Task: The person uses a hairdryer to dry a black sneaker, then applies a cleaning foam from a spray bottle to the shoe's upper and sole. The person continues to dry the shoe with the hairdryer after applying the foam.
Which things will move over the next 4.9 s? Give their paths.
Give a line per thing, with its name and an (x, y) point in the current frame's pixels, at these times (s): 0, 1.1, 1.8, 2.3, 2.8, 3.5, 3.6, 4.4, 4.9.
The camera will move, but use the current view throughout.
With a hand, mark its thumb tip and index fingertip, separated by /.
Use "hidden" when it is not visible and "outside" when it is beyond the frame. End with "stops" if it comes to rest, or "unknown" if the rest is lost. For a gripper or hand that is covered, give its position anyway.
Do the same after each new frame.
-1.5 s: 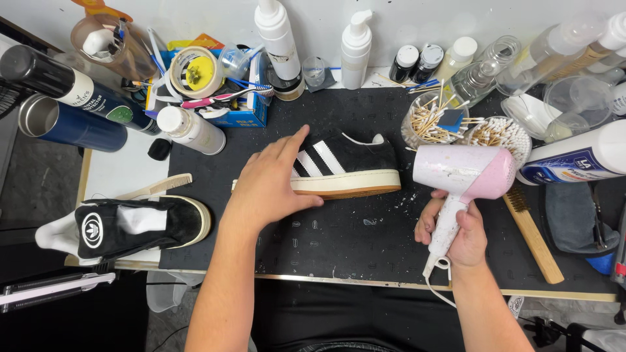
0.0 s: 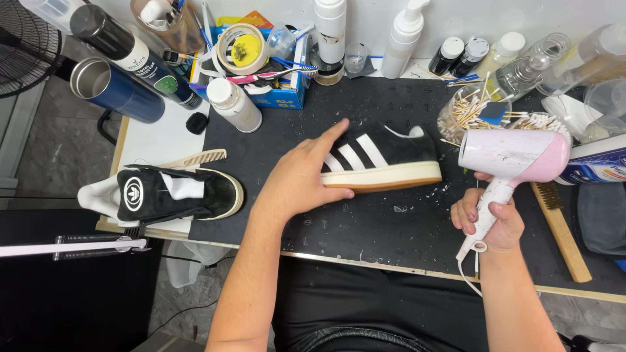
pink and white hair dryer: (511, 162) (420, 165) (437, 154) (420, 166) (429, 170) (419, 173) (419, 171) (433, 167) (451, 162)
black sneaker with white stripes: (364, 161) (352, 166) (359, 164) (352, 166) (354, 166) (356, 167) (356, 166) stops
left hand: (349, 196)/(343, 116) (277, 186)/(298, 160) (280, 185)/(303, 164) (282, 186)/(303, 164) unknown
right hand: (499, 207)/(480, 179) (403, 211)/(416, 181) (417, 204)/(428, 169) (409, 217)/(417, 184) (414, 220)/(424, 190) (407, 223)/(411, 192) (407, 221)/(409, 193) (430, 215)/(415, 201) (445, 208)/(427, 195)

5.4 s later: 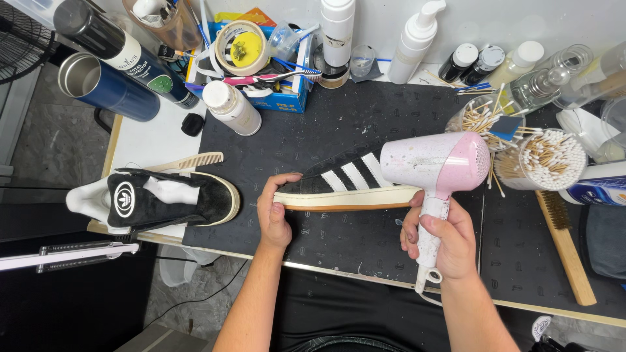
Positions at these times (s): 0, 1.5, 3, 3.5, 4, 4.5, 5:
pink and white hair dryer: (436, 169) (467, 182) (473, 190) (479, 192) (490, 193) (496, 193) (518, 208)
left hand: (275, 204)/(297, 178) (376, 158)/(359, 148) (363, 226)/(370, 190) (370, 215)/(351, 160) (390, 224)/(380, 174) (383, 214)/(363, 207) (375, 170)/(372, 130)
right hand: (429, 218)/(415, 204) (456, 230)/(438, 212) (458, 238)/(444, 218) (461, 239)/(449, 218) (469, 239)/(459, 218) (475, 239)/(464, 218) (499, 252)/(484, 233)

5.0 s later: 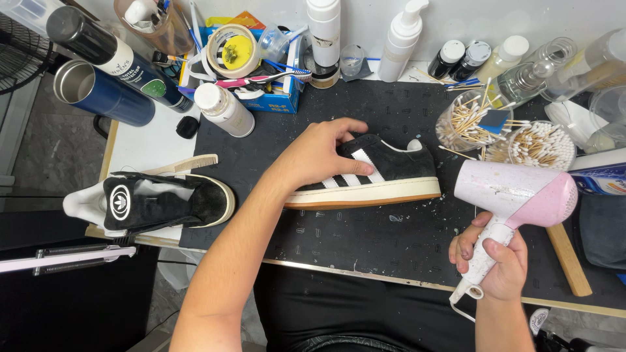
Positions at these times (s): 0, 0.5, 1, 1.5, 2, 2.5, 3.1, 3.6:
black sneaker with white stripes: (356, 178) (359, 177) (359, 176) (361, 175) (362, 176) (364, 177) (358, 176) (348, 168)
left hand: (366, 163)/(363, 126) (370, 162)/(372, 130) (370, 171)/(377, 134) (370, 165)/(376, 125) (369, 165)/(376, 131) (371, 152)/(379, 127) (441, 239)/(455, 219) (379, 233)/(384, 229)
right hand: (493, 244)/(478, 225) (508, 245)/(489, 231) (504, 244)/(485, 229) (505, 245)/(486, 228) (499, 248)/(480, 229) (497, 248)/(479, 229) (502, 238)/(479, 218) (514, 236)/(489, 221)

